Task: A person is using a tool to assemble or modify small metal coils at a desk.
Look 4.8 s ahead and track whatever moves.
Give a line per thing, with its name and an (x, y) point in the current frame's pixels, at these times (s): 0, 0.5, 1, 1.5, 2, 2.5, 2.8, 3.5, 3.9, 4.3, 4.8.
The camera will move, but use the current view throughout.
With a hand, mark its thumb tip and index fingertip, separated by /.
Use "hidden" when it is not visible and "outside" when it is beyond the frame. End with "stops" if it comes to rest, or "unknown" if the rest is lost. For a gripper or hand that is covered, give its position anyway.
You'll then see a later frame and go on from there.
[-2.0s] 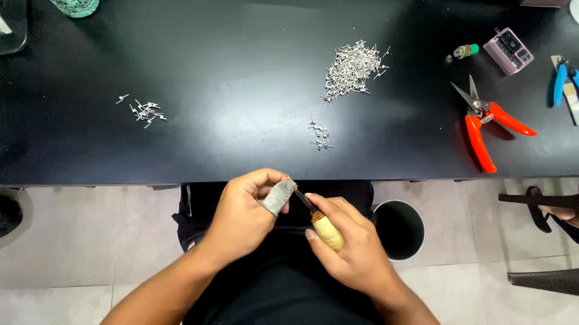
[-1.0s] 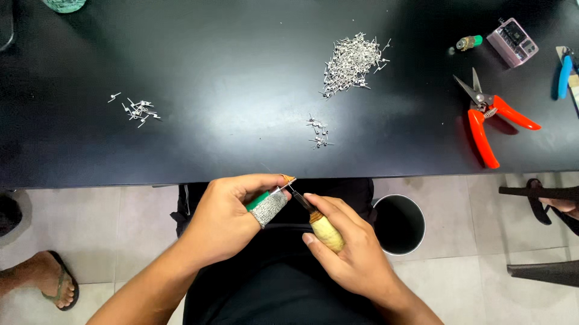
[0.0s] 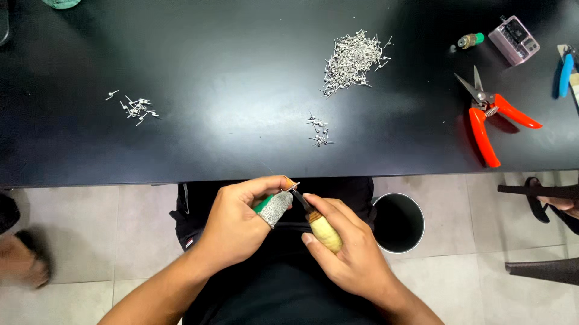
wooden-handled blade tool: (317, 221) (322, 219) (319, 221) (321, 220) (316, 223) (320, 223) hidden hidden hidden hidden (397, 149)
green-handled pliers: (264, 204) (265, 206) (268, 212) (270, 218) (273, 223) hidden hidden hidden hidden hidden hidden
yellow-handled pliers: hidden hidden hidden hidden hidden (313, 201) (333, 225) (320, 255) (323, 252) (318, 256) (345, 196)
small metal coil: (294, 187) (290, 182) (292, 187) (287, 184) (286, 191) (285, 187) (283, 205) (278, 273) (277, 269) (282, 266) hidden
left hand: (284, 206)/(295, 189) (282, 196)/(283, 183) (271, 204)/(288, 194) (270, 200)/(285, 194) (281, 198)/(286, 195) (279, 197)/(280, 190) (280, 252)/(276, 241) (271, 276)/(270, 271) (269, 269)/(268, 270) (273, 267)/(272, 265) (191, 134)/(182, 114)
right hand: (306, 236)/(306, 197) (310, 233)/(310, 194) (308, 237)/(305, 197) (309, 232)/(306, 193) (308, 234)/(302, 198) (318, 216)/(310, 190) (340, 238)/(325, 225) (328, 253)/(308, 254) (335, 253)/(316, 245) (332, 257)/(315, 245) (360, 158)/(392, 111)

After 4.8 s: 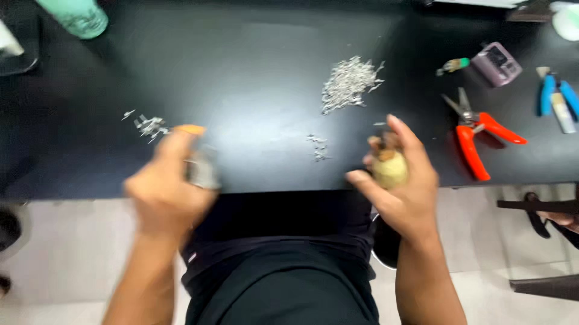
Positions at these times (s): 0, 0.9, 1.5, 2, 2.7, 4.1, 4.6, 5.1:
wooden-handled blade tool: (388, 162) (386, 143) (374, 203) (347, 206) (320, 225) stops
yellow-handled pliers: (341, 205) (373, 132) (364, 190) hidden hidden hidden hidden hidden
small metal coil: hidden hidden (324, 204) (316, 198) (297, 191) stops
left hand: (200, 151)/(192, 133) (288, 199)/(299, 187) (292, 211)/(314, 204) (299, 207)/(312, 192) (289, 209)/(299, 186) (293, 202)/(299, 193) (286, 205)/(295, 188) (281, 198)/(288, 191)
right hand: (355, 171)/(382, 129) (348, 154)/(360, 139) (338, 204)/(351, 192) (321, 213)/(335, 186) (307, 236)/(308, 199) stops

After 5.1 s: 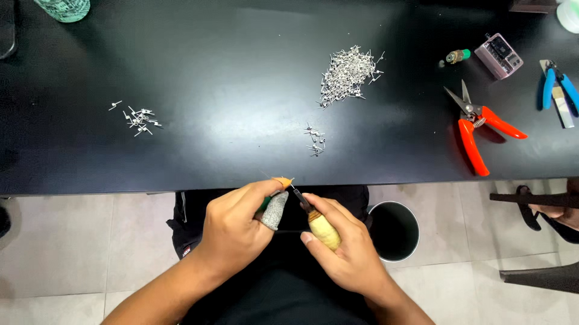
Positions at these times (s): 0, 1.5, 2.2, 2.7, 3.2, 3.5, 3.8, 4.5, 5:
green-handled pliers: (265, 203) (262, 220) (261, 215) (261, 211) (264, 211) (260, 214) (261, 215) (264, 218) (265, 220)
small metal coil: (291, 183) (283, 200) (290, 192) (293, 192) (295, 193) (289, 191) (290, 193) (289, 192) (286, 198)
left hand: (275, 195)/(282, 187) (270, 204)/(288, 195) (284, 208)/(294, 193) (287, 207)/(296, 197) (289, 211)/(297, 199) (287, 210)/(289, 191) (270, 211)/(287, 201) (273, 208)/(284, 201) (281, 210)/(280, 194)

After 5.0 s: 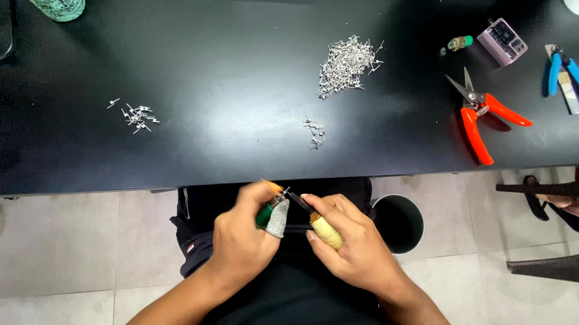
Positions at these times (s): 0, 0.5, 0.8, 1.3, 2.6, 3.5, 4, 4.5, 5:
wooden-handled blade tool: (318, 222) (309, 224) (326, 224) hidden hidden (382, 143) (331, 122) (341, 118) (354, 124)
green-handled pliers: (265, 214) hidden hidden hidden hidden (147, 158) (145, 150) (257, 201) (260, 198)
yellow-handled pliers: hidden hidden (318, 198) (323, 246) (319, 250) hidden hidden hidden hidden
small metal coil: (286, 191) (281, 191) (280, 212) (277, 267) (280, 262) hidden hidden hidden hidden
left hand: (280, 204)/(279, 188) (280, 195)/(280, 193) (275, 205)/(275, 198) (268, 269)/(270, 271) (272, 258)/(268, 266) (165, 131)/(146, 111) (170, 129)/(146, 102) (285, 195)/(280, 171) (287, 194)/(284, 171)
right hand: (311, 233)/(303, 196) (309, 227)/(300, 194) (326, 209)/(310, 192) (329, 249)/(309, 248) (331, 252)/(313, 241) (345, 163)/(374, 113) (327, 130)/(327, 122) (327, 131)/(331, 117) (350, 135)/(347, 122)

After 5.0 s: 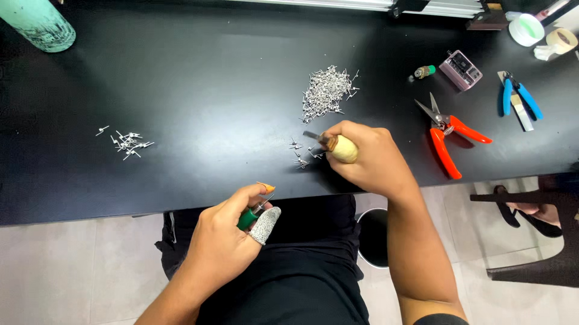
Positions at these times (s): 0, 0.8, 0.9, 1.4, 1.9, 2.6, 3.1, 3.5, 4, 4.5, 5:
wooden-handled blade tool: (334, 144) (366, 198) (362, 200) (308, 224) (301, 235) stops
small metal coil: hidden (314, 206) (312, 206) (276, 195) (277, 203) (273, 202) (277, 201) (273, 204) (270, 202) (276, 207) (271, 203)
left hand: (273, 213)/(270, 191) (279, 218)/(302, 209) (281, 219)/(302, 210) (272, 208)/(277, 191) (273, 220)/(279, 199) (267, 219)/(275, 198) (259, 216)/(272, 201) (266, 217)/(273, 210) (254, 223)/(269, 200) (257, 229)/(274, 212) (248, 219)/(270, 208)
right hand: (330, 154)/(327, 143) (330, 203)/(341, 188) (325, 206)/(338, 190) (296, 237)/(302, 190) (290, 249)/(289, 211) (291, 254)/(287, 216) (291, 251)/(290, 213) (290, 244)/(289, 210) (291, 253)/(288, 215) stops

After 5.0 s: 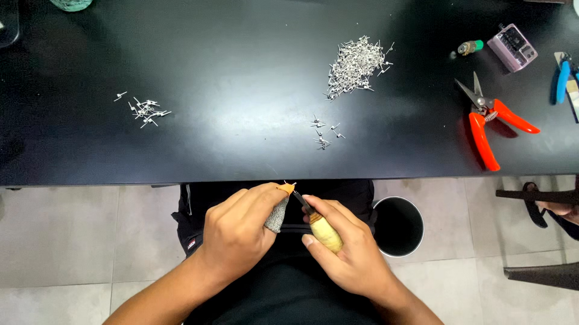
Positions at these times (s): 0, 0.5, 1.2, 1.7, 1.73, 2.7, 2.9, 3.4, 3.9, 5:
green-handled pliers: hidden hidden (259, 217) (258, 202) (258, 203) (263, 206) (263, 208) hidden hidden hidden
small metal coil: (289, 183) (290, 194) (281, 200) (287, 187) (288, 187) (295, 189) (295, 192) (287, 184) (294, 187) (284, 195)
left hand: (264, 199)/(287, 189) (277, 199)/(289, 198) (260, 206)/(287, 193) (286, 203)/(291, 185) (286, 204)/(292, 185) (283, 209)/(296, 191) (285, 211)/(297, 195) (277, 200)/(284, 193) (276, 206)/(290, 197) (283, 198)/(285, 197)

